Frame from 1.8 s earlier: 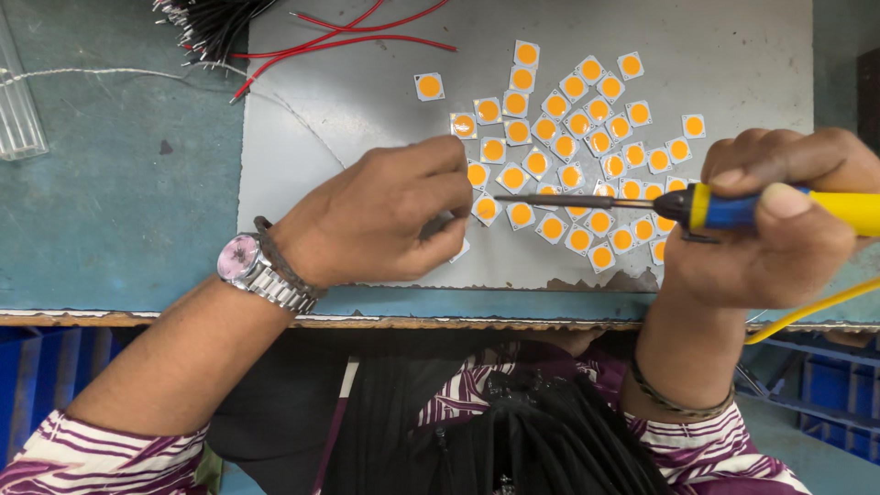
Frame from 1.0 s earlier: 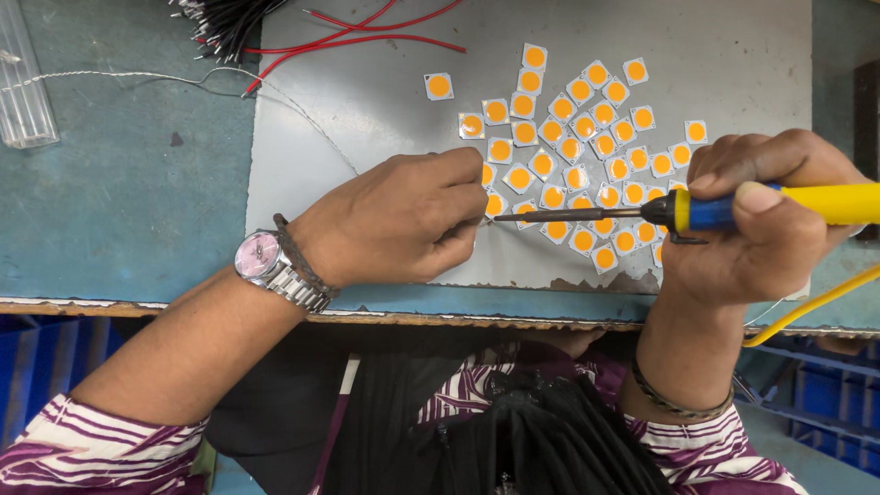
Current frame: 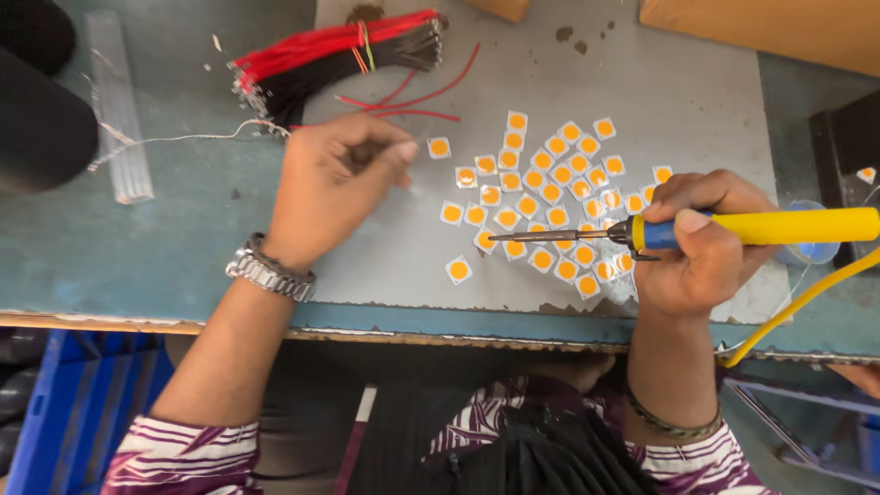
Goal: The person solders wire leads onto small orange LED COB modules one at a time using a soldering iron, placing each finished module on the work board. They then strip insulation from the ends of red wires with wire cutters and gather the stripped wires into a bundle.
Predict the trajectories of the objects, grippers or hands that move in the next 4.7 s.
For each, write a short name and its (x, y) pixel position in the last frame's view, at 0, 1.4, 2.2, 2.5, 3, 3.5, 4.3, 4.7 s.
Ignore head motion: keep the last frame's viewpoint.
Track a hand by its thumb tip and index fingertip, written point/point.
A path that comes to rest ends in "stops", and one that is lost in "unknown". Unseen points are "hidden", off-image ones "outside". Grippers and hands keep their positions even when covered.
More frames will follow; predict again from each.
yellow and blue soldering iron: (674, 231) (861, 16) (679, 98) (671, 100) (681, 101) (694, 112) (686, 107) (678, 112)
thin silver solder wire: (247, 124) (288, 127) (310, 122) (308, 125) (311, 124) (321, 133) stops
left hand: (406, 151)/(409, 149) (492, 84)/(484, 86) (500, 126)/(493, 120) (500, 127)/(493, 122) (500, 119)/(491, 114) (513, 140)/(503, 137) (515, 138)/(499, 137) (513, 136)/(495, 134)
right hand: (701, 221)/(678, 225) outside/(876, 9) (703, 67)/(689, 93) (692, 70)/(683, 92) (709, 77)/(695, 95) (730, 86)/(711, 107) (704, 82)/(696, 102) (696, 89)/(688, 107)

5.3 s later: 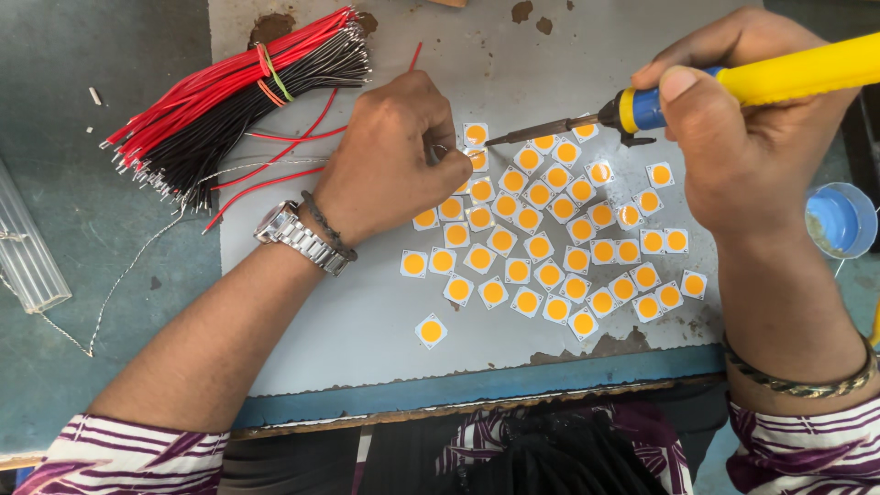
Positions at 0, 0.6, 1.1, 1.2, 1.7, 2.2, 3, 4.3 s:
yellow and blue soldering iron: (657, 106) (668, 107) (661, 109) (657, 112) (664, 110) (653, 122) (640, 129) (634, 142)
thin silver solder wire: (186, 197) (184, 202) (185, 201) (185, 202) (162, 207) (165, 208) (161, 206) (158, 208)
left hand: (451, 159)/(431, 153) (449, 157)/(427, 151) (454, 158)/(432, 152) (454, 158)/(432, 152) (425, 165)/(411, 157) (435, 172)/(421, 161) (427, 178)/(411, 168) (414, 194)/(405, 187)
right hand: (680, 71)/(667, 96) (703, 74)/(684, 96) (687, 75)/(670, 98) (686, 76)/(669, 99) (695, 72)/(675, 98) (680, 90)/(663, 110) (659, 94)/(646, 116) (648, 118)/(641, 128)

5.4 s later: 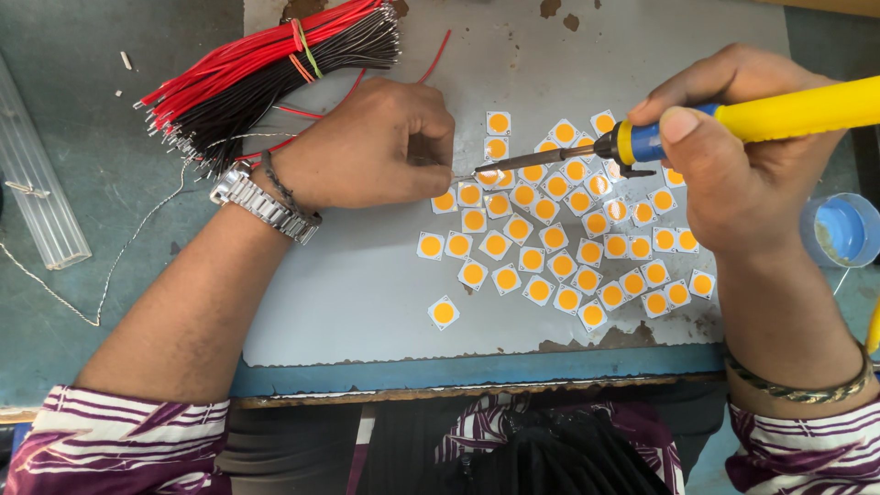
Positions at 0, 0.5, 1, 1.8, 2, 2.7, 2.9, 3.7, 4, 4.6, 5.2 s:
yellow and blue soldering iron: (656, 140) (652, 143) (643, 148) (693, 128) (680, 136) (676, 136) (676, 137) (650, 146) (649, 146) (670, 138) (646, 147)
left hand: (440, 177)/(428, 167) (440, 178)/(431, 168) (442, 178)/(433, 167) (456, 174)/(442, 165) (452, 175)/(436, 165) (449, 177)/(432, 166) (446, 180)/(430, 169) (446, 179)/(433, 171) (448, 180)/(434, 172) (445, 161)/(435, 149) (433, 119)/(422, 130)
right hand: (676, 114)/(660, 126) (668, 115)/(652, 122) (665, 127)/(650, 136) (729, 96)/(706, 112) (711, 108)/(690, 120) (705, 105)/(685, 119) (702, 107)/(683, 121) (668, 120)/(653, 131) (667, 120)/(654, 126) (686, 110)/(670, 127) (661, 124)/(649, 133)

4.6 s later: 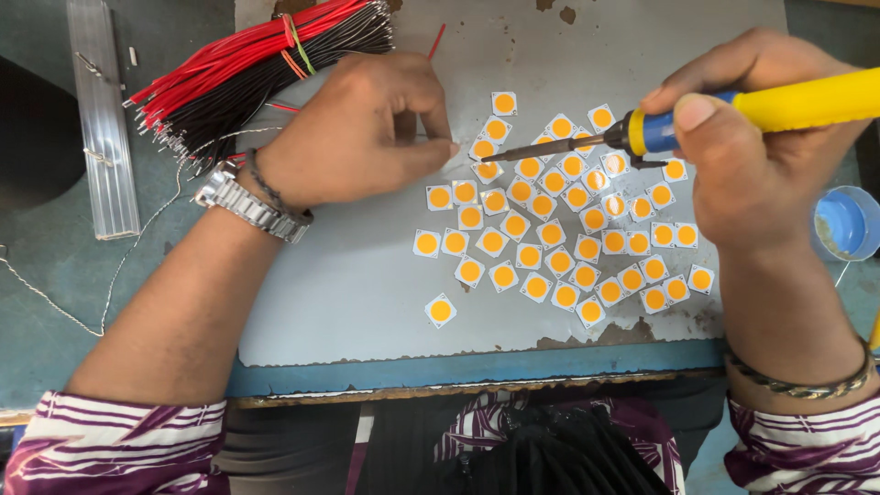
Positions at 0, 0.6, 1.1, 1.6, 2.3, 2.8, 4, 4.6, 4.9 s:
yellow and blue soldering iron: (667, 131) (643, 140) (635, 144) (697, 119) (673, 130) (666, 130) (689, 129) (685, 129) (705, 117)
thin silver solder wire: (179, 173) (179, 174) (180, 176) (197, 192) (197, 192) (196, 192) (208, 193) (209, 190) (190, 164)
left hand: (441, 156)/(430, 144) (427, 114)/(417, 124) (427, 113)/(421, 114) (462, 156)/(457, 149) (455, 171)/(451, 163) (455, 174)/(453, 165) (467, 188)/(468, 179) (468, 190)/(470, 181) (436, 169)/(437, 157)
right hand: (683, 102)/(667, 119) (658, 116)/(646, 125) (654, 125)/(639, 131) (743, 87)/(718, 102) (701, 98)/(682, 115) (691, 100)/(676, 116) (726, 100)/(698, 115) (718, 102)/(693, 114) (750, 88)/(724, 101)

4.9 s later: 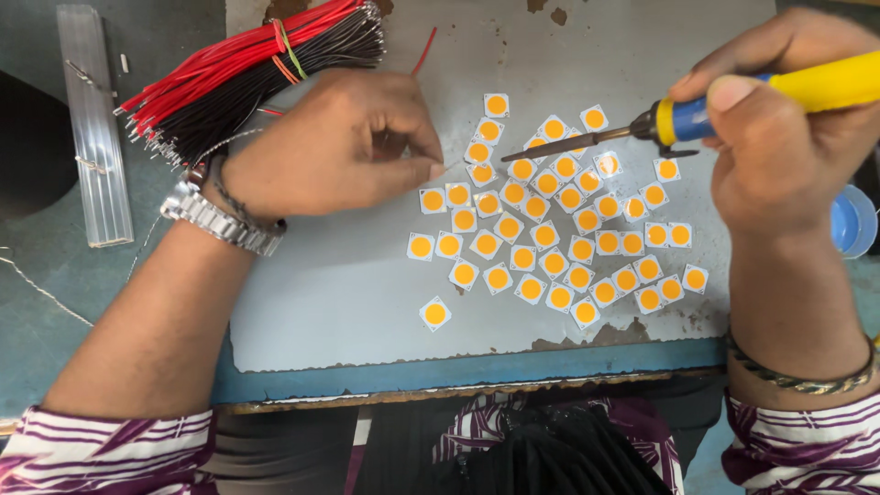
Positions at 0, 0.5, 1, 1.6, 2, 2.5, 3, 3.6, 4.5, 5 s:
yellow and blue soldering iron: (694, 118) (659, 135) (641, 137) (634, 137) (651, 130) (614, 144) (604, 148) (611, 161) (630, 162) (623, 165)
thin silver solder wire: (181, 172) (181, 187) (166, 202) (169, 203) (143, 197) (146, 204) (146, 206) (146, 206) (174, 213) (175, 214)
left hand: (429, 173)/(430, 161) (410, 212)/(411, 201) (416, 206)/(420, 196) (417, 208)/(421, 197) (393, 197)/(395, 187) (390, 207)/(397, 196) (396, 208)/(397, 198) (398, 207)/(399, 193) (422, 227)/(424, 219) (428, 225)/(424, 216)
right hand: (738, 89)/(713, 102) (703, 111)/(689, 123) (677, 107)/(662, 118) (668, 107)/(651, 118) (689, 99)/(673, 111) (641, 117)/(628, 124) (626, 128)/(613, 129) (630, 153)/(626, 145) (657, 145)/(643, 146) (646, 153)/(633, 148)

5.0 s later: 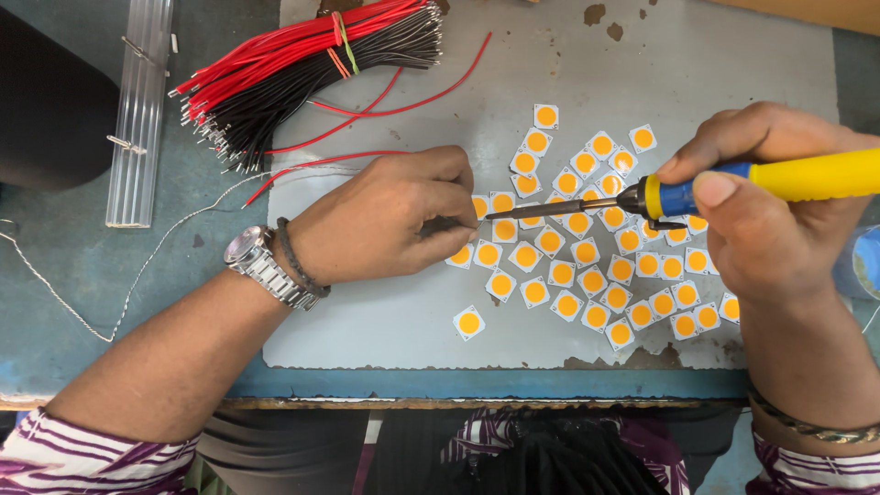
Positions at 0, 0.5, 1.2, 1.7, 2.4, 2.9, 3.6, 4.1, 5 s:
yellow and blue soldering iron: (679, 194) (728, 179) (699, 184) (719, 180) (701, 188) (748, 163) (711, 175) (702, 179) (722, 162)
thin silver solder wire: (216, 205) (239, 207) (240, 211) (243, 211) (244, 212) (245, 212) (249, 210) (249, 210) (273, 223)
left hand: (466, 235)/(462, 225) (479, 240)/(479, 229) (486, 233)/(488, 222) (488, 238)/(491, 229) (489, 237)/(491, 229) (500, 224)/(497, 210) (502, 228)/(495, 219) (504, 227)/(499, 218) (514, 246)/(510, 235)
right hand: (707, 184)/(690, 176) (783, 173)/(752, 173) (740, 163)/(712, 168) (764, 169)/(732, 164) (739, 167)/(710, 164) (800, 154)/(767, 158) (756, 155)/(725, 162) (744, 159)/(715, 166) (768, 132)/(779, 120)

